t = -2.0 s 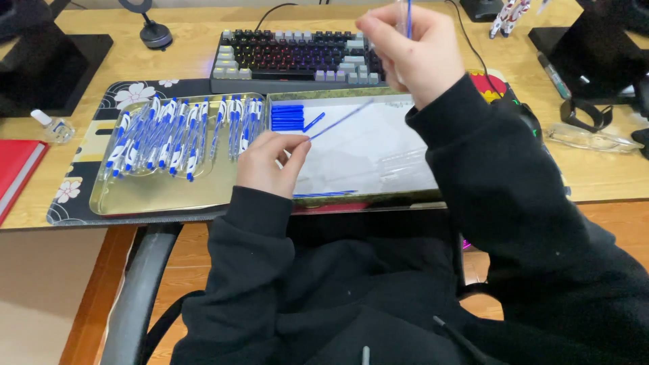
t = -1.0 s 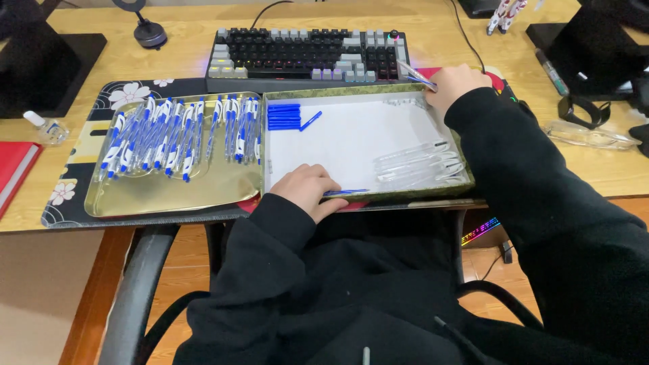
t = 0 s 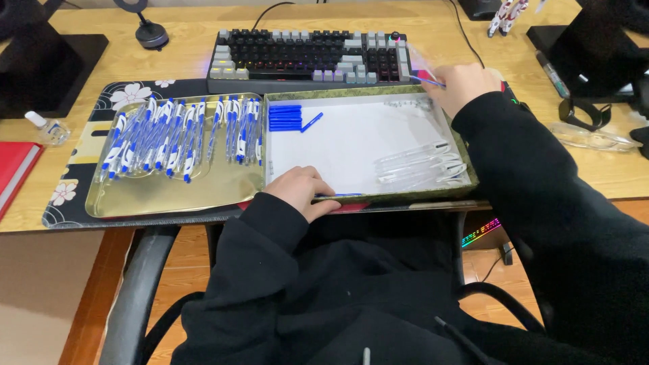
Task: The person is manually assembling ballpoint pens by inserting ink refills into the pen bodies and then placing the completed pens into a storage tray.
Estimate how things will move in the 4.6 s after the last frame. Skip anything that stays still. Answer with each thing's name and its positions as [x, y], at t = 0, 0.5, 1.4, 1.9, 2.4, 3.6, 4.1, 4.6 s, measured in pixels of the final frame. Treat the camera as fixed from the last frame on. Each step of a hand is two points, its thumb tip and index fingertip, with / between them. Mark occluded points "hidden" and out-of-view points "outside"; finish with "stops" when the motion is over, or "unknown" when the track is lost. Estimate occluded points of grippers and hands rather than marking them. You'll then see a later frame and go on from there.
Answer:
thin blue ink refill: [434, 83] [421, 123] [346, 143] [350, 133] [354, 128] [423, 139] [427, 139] [418, 137]
empty clear pen barrel: [426, 67] [380, 132] [367, 149] [360, 159] [348, 140] [408, 156] [405, 165] hidden
left hand: [335, 204]/[332, 196] [334, 204]/[329, 197] [335, 203]/[329, 196] [335, 204]/[329, 197] [335, 203]/[328, 197] [325, 204]/[318, 195] [305, 175]/[307, 165] [192, 144]/[189, 139]
right hand: [428, 86]/[433, 79] [404, 136]/[402, 118] [342, 147]/[348, 140] [347, 149]/[351, 147] [349, 142]/[348, 138] [414, 158]/[413, 153] [412, 154]/[414, 152] [402, 149]/[406, 143]

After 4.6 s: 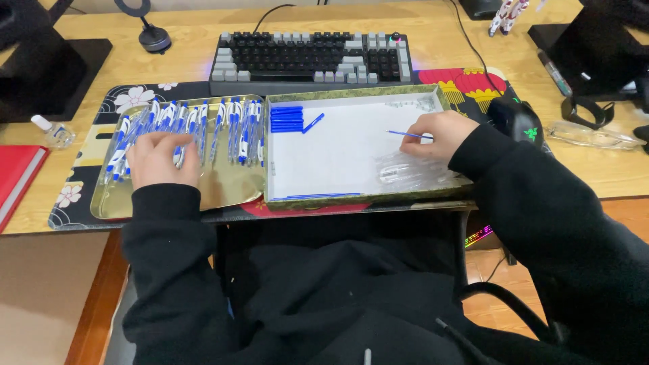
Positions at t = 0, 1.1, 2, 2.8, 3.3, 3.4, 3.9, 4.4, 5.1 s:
thin blue ink refill: [418, 136] [415, 128] [417, 90] [392, 128] [386, 150] [380, 150] [388, 140] [389, 136] [399, 125]
clear pen with white clip: hidden [147, 150] [383, 127] [325, 126] [323, 148] [325, 148] [327, 146] [336, 151] [357, 172]
blue pen plunger: hidden hidden [427, 87] [335, 96] [314, 98] [309, 101] [306, 103] [319, 123] [359, 135]
left hand: [193, 146]/[190, 141] [166, 159]/[153, 158] [347, 169]/[356, 148] [314, 135]/[331, 137] [324, 142]/[316, 128] [325, 142]/[313, 127] [333, 142]/[316, 123] [346, 154]/[328, 127] [366, 171]/[355, 149]
right hand: [402, 148]/[406, 142] [396, 136]/[393, 135] [386, 102]/[382, 97] [365, 115]/[343, 135] [348, 140]/[332, 137] [348, 139]/[329, 137] [354, 135]/[339, 126] [352, 133]/[351, 148] [347, 136]/[342, 134]

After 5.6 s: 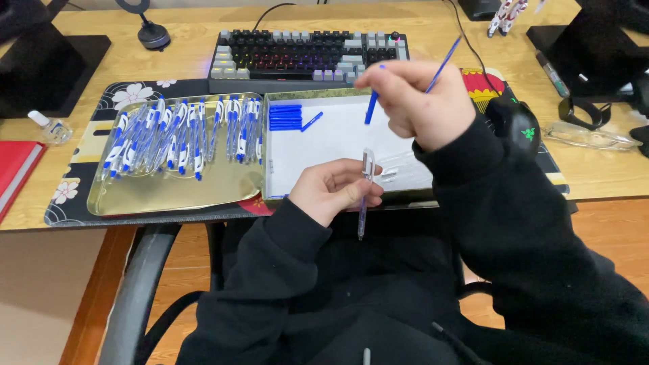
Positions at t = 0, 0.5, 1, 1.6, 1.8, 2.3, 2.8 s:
thin blue ink refill: [439, 71] [317, 81] [304, 107] [299, 107] [295, 112] [350, 109] [402, 66]
clear pen with white clip: [364, 195] [360, 193] [361, 195] [361, 196] [362, 195] [328, 171] [310, 108]
blue pen plunger: [373, 101] [292, 105] [282, 107] stops
left hand: [368, 184]/[380, 173] [365, 179]/[376, 169] [367, 183]/[374, 171] [365, 183]/[374, 172] [367, 184]/[375, 172] [328, 151]/[331, 138] [276, 124]/[280, 114]
right hand: [373, 74]/[358, 91] [309, 94]/[315, 100] [306, 115]/[307, 113] [303, 114]/[303, 113] [292, 120]/[292, 110] [322, 127]/[313, 136] [348, 88]/[346, 103]

